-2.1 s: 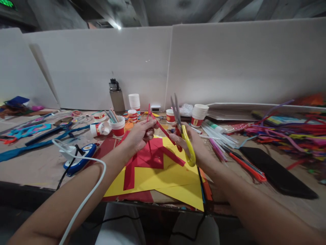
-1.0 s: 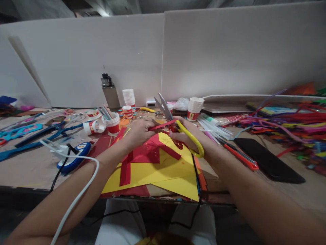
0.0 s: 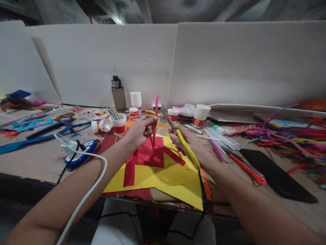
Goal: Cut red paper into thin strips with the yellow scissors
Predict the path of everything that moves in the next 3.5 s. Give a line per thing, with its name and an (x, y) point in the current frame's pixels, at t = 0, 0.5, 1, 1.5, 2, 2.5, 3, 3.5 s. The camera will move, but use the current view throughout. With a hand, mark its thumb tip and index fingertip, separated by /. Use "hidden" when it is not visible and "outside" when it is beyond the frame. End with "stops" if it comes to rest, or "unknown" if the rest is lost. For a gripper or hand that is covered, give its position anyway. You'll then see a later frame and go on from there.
yellow and red handled scissors: (178, 135) (175, 135) (175, 134) (173, 137) (185, 131) (177, 148) (177, 151) (177, 151)
thin red paper strips: (155, 122) (158, 123) (154, 117) (153, 115) (154, 120) (152, 121) (154, 118) (156, 122)
left hand: (157, 118)/(154, 118) (159, 120)/(155, 119) (159, 121)/(155, 121) (157, 120)/(153, 121) (155, 119)/(150, 121) (154, 121)/(149, 122) (161, 123)/(157, 125) (154, 118)/(159, 121)

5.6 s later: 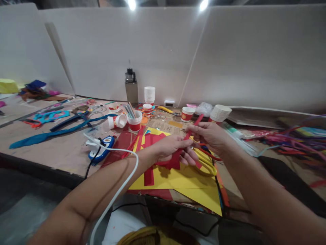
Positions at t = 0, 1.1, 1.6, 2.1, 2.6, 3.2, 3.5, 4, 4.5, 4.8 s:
yellow and red handled scissors: (203, 158) (203, 158) (203, 158) (203, 158) (198, 152) (224, 145) (240, 143) (239, 139) (221, 130) (222, 128)
thin red paper strips: (193, 129) (156, 126) (137, 138) (141, 138) stops
wide red paper strip: (189, 158) (189, 158) (189, 158) (189, 158) (189, 158) (189, 158) (191, 156) (194, 151) (184, 120) (190, 133)
left hand: (193, 140)/(197, 148) (203, 160)/(214, 165) (208, 189)/(216, 188) (184, 134)/(188, 131) (173, 143)/(172, 142) (171, 147)/(171, 145) (176, 150)/(179, 146) (178, 144)/(177, 143) (179, 124)/(179, 123) (187, 134)/(190, 132)
right hand: (187, 125)/(186, 130) (158, 115)/(160, 119) (136, 132)/(140, 134) (176, 130)/(175, 131) (198, 157)/(196, 147) (206, 144)/(205, 134) (215, 138)/(217, 141) (217, 137)/(216, 137) (199, 130)/(203, 125) (201, 126)/(203, 122)

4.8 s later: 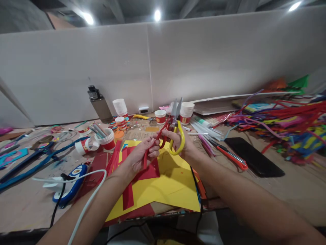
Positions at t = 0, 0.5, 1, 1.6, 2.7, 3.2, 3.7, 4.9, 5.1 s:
yellow and red handled scissors: (174, 131) (172, 131) (165, 152) (169, 162) stops
wide red paper strip: (155, 140) (156, 134) (134, 132) (136, 134) (149, 136) (161, 138) (158, 139) (161, 138) (162, 139)
left hand: (155, 140)/(158, 137) (160, 144)/(160, 145) (138, 127)/(136, 128) (141, 130)/(140, 132) (138, 125)/(133, 122) (155, 142)/(151, 124) (166, 146)/(165, 137) (166, 142)/(163, 138) (167, 142)/(164, 138)
right hand: (164, 130)/(167, 125) (163, 129)/(165, 127) (167, 151)/(167, 147) (157, 146)/(156, 128) (170, 133)/(168, 132) (174, 134)/(169, 133) (172, 137)/(167, 137) (168, 138)/(169, 138) (168, 138)/(170, 139)

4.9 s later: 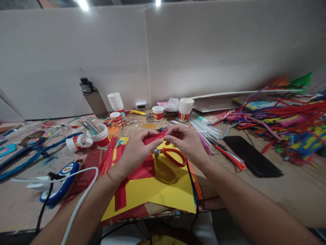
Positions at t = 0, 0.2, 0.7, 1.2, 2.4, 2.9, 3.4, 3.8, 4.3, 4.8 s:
wide red paper strip: (156, 137) (157, 137) (157, 134) (159, 134) (158, 137) (159, 137) (162, 134) stops
left hand: (162, 140)/(160, 135) (163, 140)/(160, 136) (158, 139)/(156, 131) (158, 139)/(157, 138) (162, 142)/(160, 141) (163, 141)/(164, 141) (163, 139)/(162, 142) (165, 141)/(164, 139) (165, 139)/(164, 144) (164, 139)/(165, 144)
right hand: (164, 136)/(166, 136) (164, 136)/(166, 136) (169, 132)/(171, 132) (168, 135)/(169, 134) (164, 139)/(165, 140) (164, 138)/(165, 138) (164, 136)/(168, 125) (165, 135)/(166, 135) stops

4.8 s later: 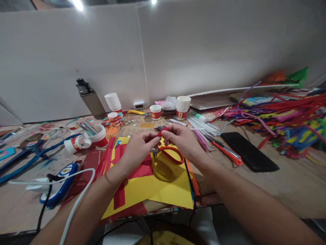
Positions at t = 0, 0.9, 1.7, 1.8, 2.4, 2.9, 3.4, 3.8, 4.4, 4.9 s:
left hand: (161, 138)/(162, 142) (161, 138)/(162, 143) (161, 138)/(161, 143) (162, 138)/(161, 143) (163, 139)/(162, 143) (164, 139)/(162, 144) (165, 136)/(162, 142) (164, 137)/(163, 143) (165, 139)/(164, 143) (163, 145)/(162, 148)

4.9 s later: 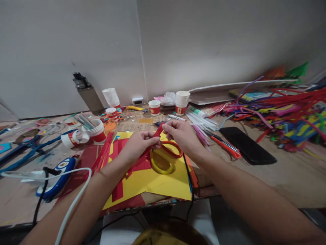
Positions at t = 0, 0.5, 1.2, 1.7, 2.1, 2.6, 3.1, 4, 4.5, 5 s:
right hand: (162, 126)/(164, 133) (163, 124)/(165, 131) (158, 133)/(162, 138) (160, 131)/(164, 136) (160, 131)/(165, 136) (162, 126)/(166, 133) stops

